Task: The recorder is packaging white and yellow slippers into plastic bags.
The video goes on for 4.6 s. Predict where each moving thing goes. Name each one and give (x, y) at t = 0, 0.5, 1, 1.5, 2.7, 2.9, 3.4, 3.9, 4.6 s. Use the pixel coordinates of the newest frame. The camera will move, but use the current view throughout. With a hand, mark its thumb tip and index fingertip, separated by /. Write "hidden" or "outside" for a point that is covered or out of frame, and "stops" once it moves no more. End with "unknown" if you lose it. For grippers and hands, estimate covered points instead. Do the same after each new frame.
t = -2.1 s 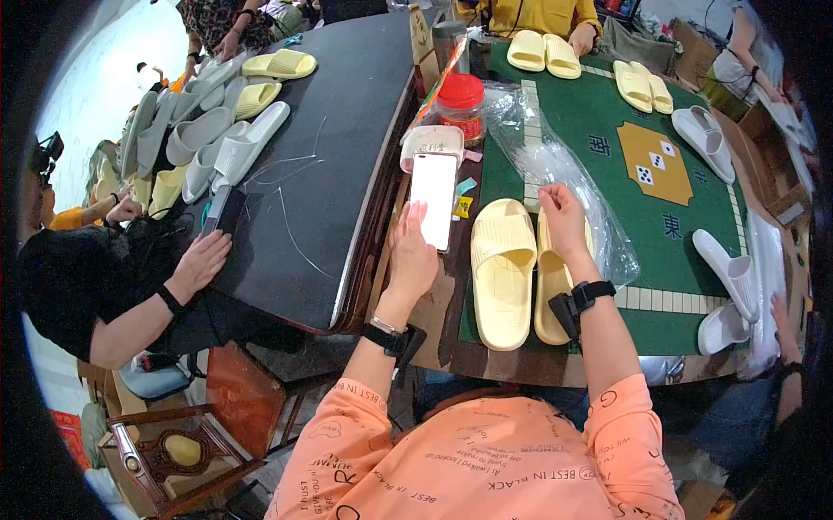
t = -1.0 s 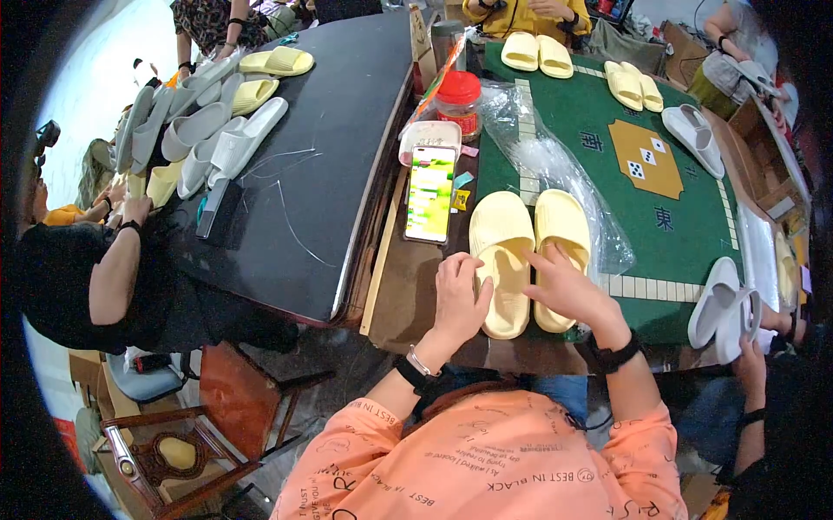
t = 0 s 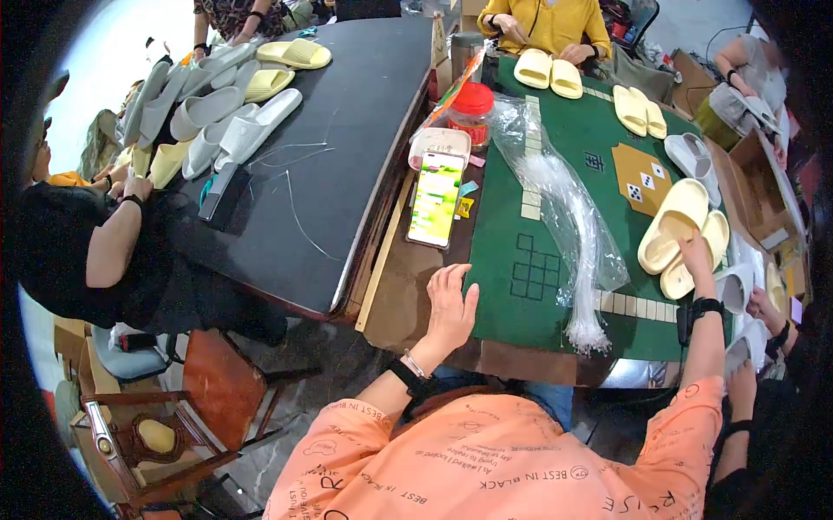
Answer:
pair of yellow slippers: (683, 239) (680, 263) stops
white ribbed slipper: (259, 127) (259, 127) (259, 127) (259, 127) (255, 124) (277, 120) (266, 122) (256, 117) (339, 47)
left hand: (474, 287)/(467, 267) (479, 289)/(474, 271) (476, 288)/(473, 271) (478, 298)/(479, 281) (256, 135)/(235, 146) (253, 141)/(232, 155) (246, 160)/(237, 157) (240, 154)/(233, 145) (255, 81)/(265, 73)
right hand: (681, 241)/(692, 227) (681, 264)/(691, 250) (660, 226)/(664, 225) (612, 243)/(621, 244) (612, 257)/(624, 237) (616, 258)/(628, 240) (619, 260)/(631, 243) (616, 257)/(628, 239) (598, 212)/(607, 190)

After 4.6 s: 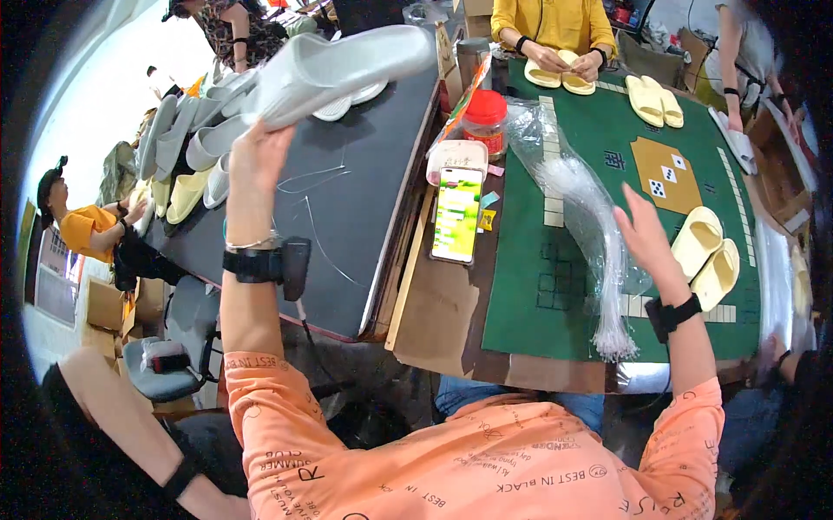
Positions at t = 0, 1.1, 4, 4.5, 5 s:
white ribbed slipper: (336, 71) (586, 162) hidden hidden hidden
left hand: (257, 116)/(267, 105) (319, 121)/(311, 109) unknown
right hand: (619, 214)/(627, 189) (653, 242)/(647, 230) unknown

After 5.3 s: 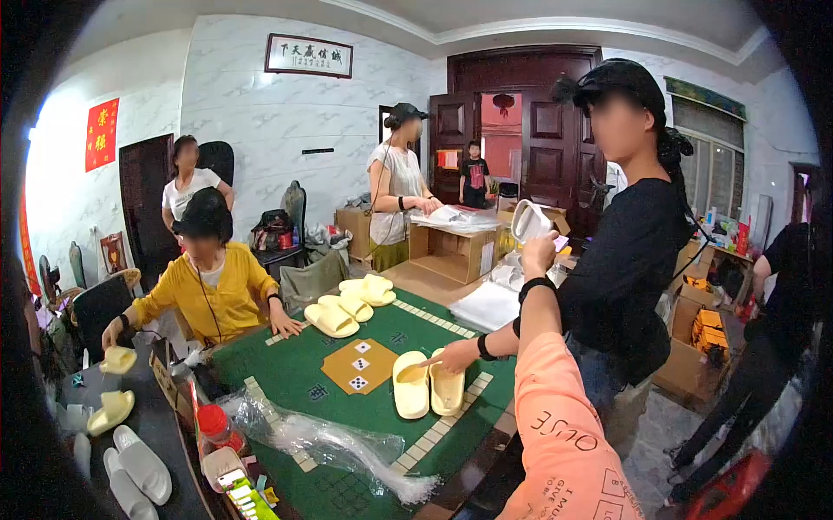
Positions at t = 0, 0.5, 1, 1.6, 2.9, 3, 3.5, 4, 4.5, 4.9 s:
white ribbed slipper: (531, 222) (446, 239) (384, 311) (351, 357) (360, 463) (360, 462) (354, 465) stops
white ribbed slipper: hidden hidden hidden (327, 457) (332, 495) (333, 494) (317, 497) (318, 496) (321, 495) (328, 491)
thin clear plastic tie: hidden hidden hidden hidden hidden hidden hidden hidden (445, 450) (450, 427)
right hand: (546, 234)/(561, 231) (479, 268)/(478, 258) (476, 333)/(462, 337) (436, 388)/(427, 389) (362, 448)/(368, 440) (362, 448)/(367, 440) (394, 448)/(396, 432) (379, 432)/(379, 421) (448, 448)/(450, 445) (452, 431)/(455, 424)

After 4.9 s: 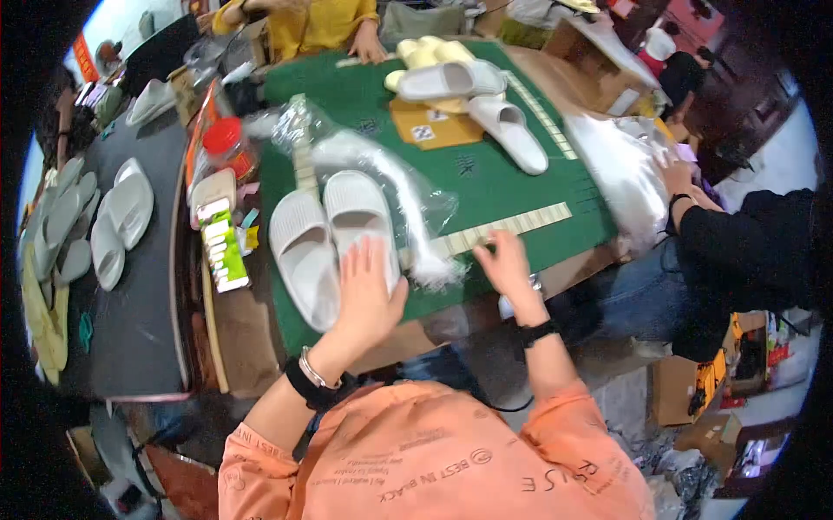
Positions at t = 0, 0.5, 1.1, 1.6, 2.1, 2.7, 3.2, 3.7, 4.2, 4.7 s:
white ribbed slipper: (307, 257) (307, 257) (307, 257) (303, 267) (303, 278) (313, 265) (305, 274) (309, 269) (313, 272) (306, 271)
thin clear plastic tie: (479, 243) (483, 257) (361, 284) (331, 291) (371, 276) (420, 257) (385, 262) (378, 265) (356, 255) (363, 251)
left hand: (397, 284)/(372, 241) (456, 247)/(464, 236) (397, 282)/(414, 291) (274, 205)/(279, 202) (289, 212)/(292, 217) (296, 208)/(297, 207) (290, 212)/(295, 207) (287, 215)/(289, 216) (300, 211)/(297, 216) (273, 226)/(278, 224)
right hand: (479, 249)/(486, 243) (495, 269)/(496, 251) (374, 272)/(363, 271) (335, 292)/(332, 302) (286, 243)/(282, 250) (427, 270)/(427, 267) (398, 277)/(398, 278) (386, 285)/(386, 283) (357, 268)/(364, 270) (375, 268)/(372, 267)

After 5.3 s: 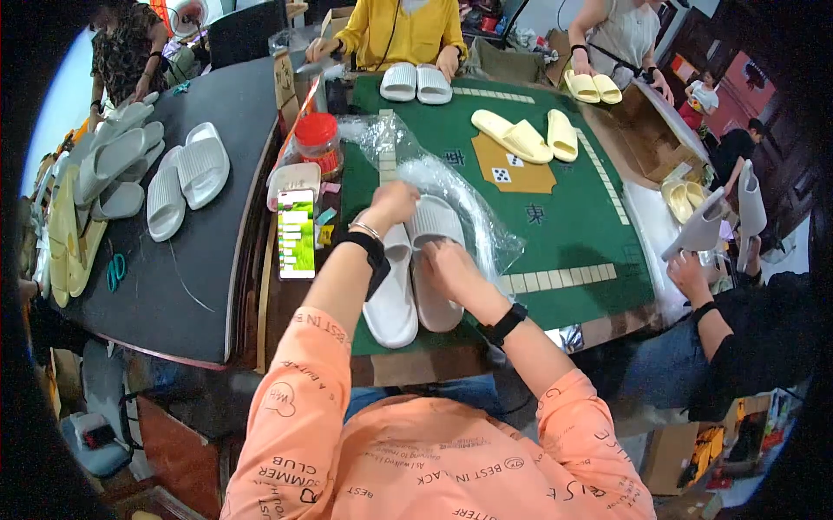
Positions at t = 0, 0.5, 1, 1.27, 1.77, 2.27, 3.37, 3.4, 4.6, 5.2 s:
thin clear plastic tie: (422, 238) (413, 273) (435, 255) (434, 234) (431, 193) (419, 202) (407, 210) stops
left hand: (413, 199)/(415, 200) (428, 201)/(422, 203) (430, 203)/(424, 205) (449, 210)/(434, 211) (434, 184)/(439, 176) (417, 184)/(426, 181) (410, 169)/(416, 196) (409, 169)/(415, 196) (387, 191)/(390, 192) (418, 329)/(398, 312)
right hand: (433, 261)/(433, 257) (423, 307)/(424, 302) (437, 281)/(439, 277) (444, 271)/(443, 259) (434, 212)/(435, 196) (418, 212)/(419, 210) (409, 212)/(406, 209) (408, 213)/(405, 211) (413, 213)/(409, 207) (417, 205)/(412, 208)

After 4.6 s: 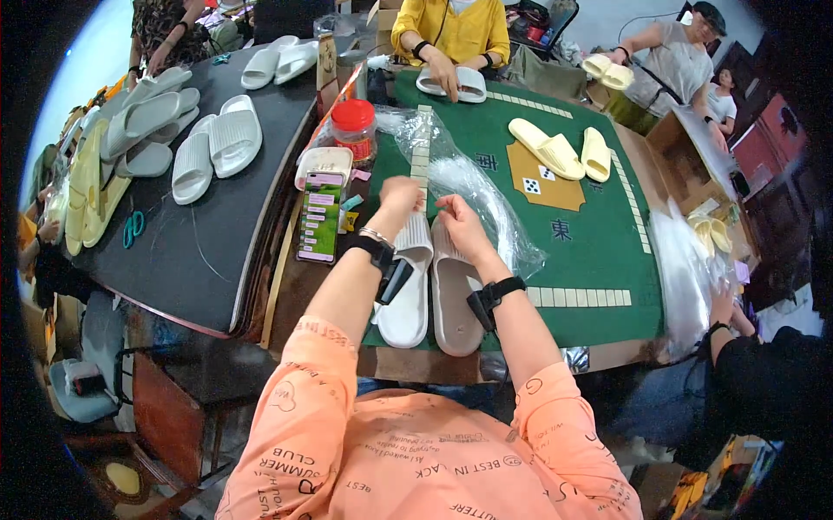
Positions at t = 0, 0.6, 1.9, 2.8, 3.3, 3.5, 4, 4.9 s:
thin clear plastic tie: (431, 203) (432, 208) (431, 252) (426, 241) (434, 241) (442, 219) (431, 199) (429, 205)
left hand: (412, 185)/(415, 187) (426, 328)/(408, 309) (434, 262)/(441, 269) (409, 221)/(407, 224) (404, 224)/(410, 223) (407, 219)/(414, 217) (429, 187)/(432, 187) (419, 201)/(424, 202)
right hand: (436, 210)/(433, 204) (441, 203)/(436, 205) (439, 249)/(436, 248) (412, 262)/(413, 267) (425, 265)/(423, 264) (457, 241)/(454, 232) (429, 207)/(432, 206) (435, 205)/(439, 206)

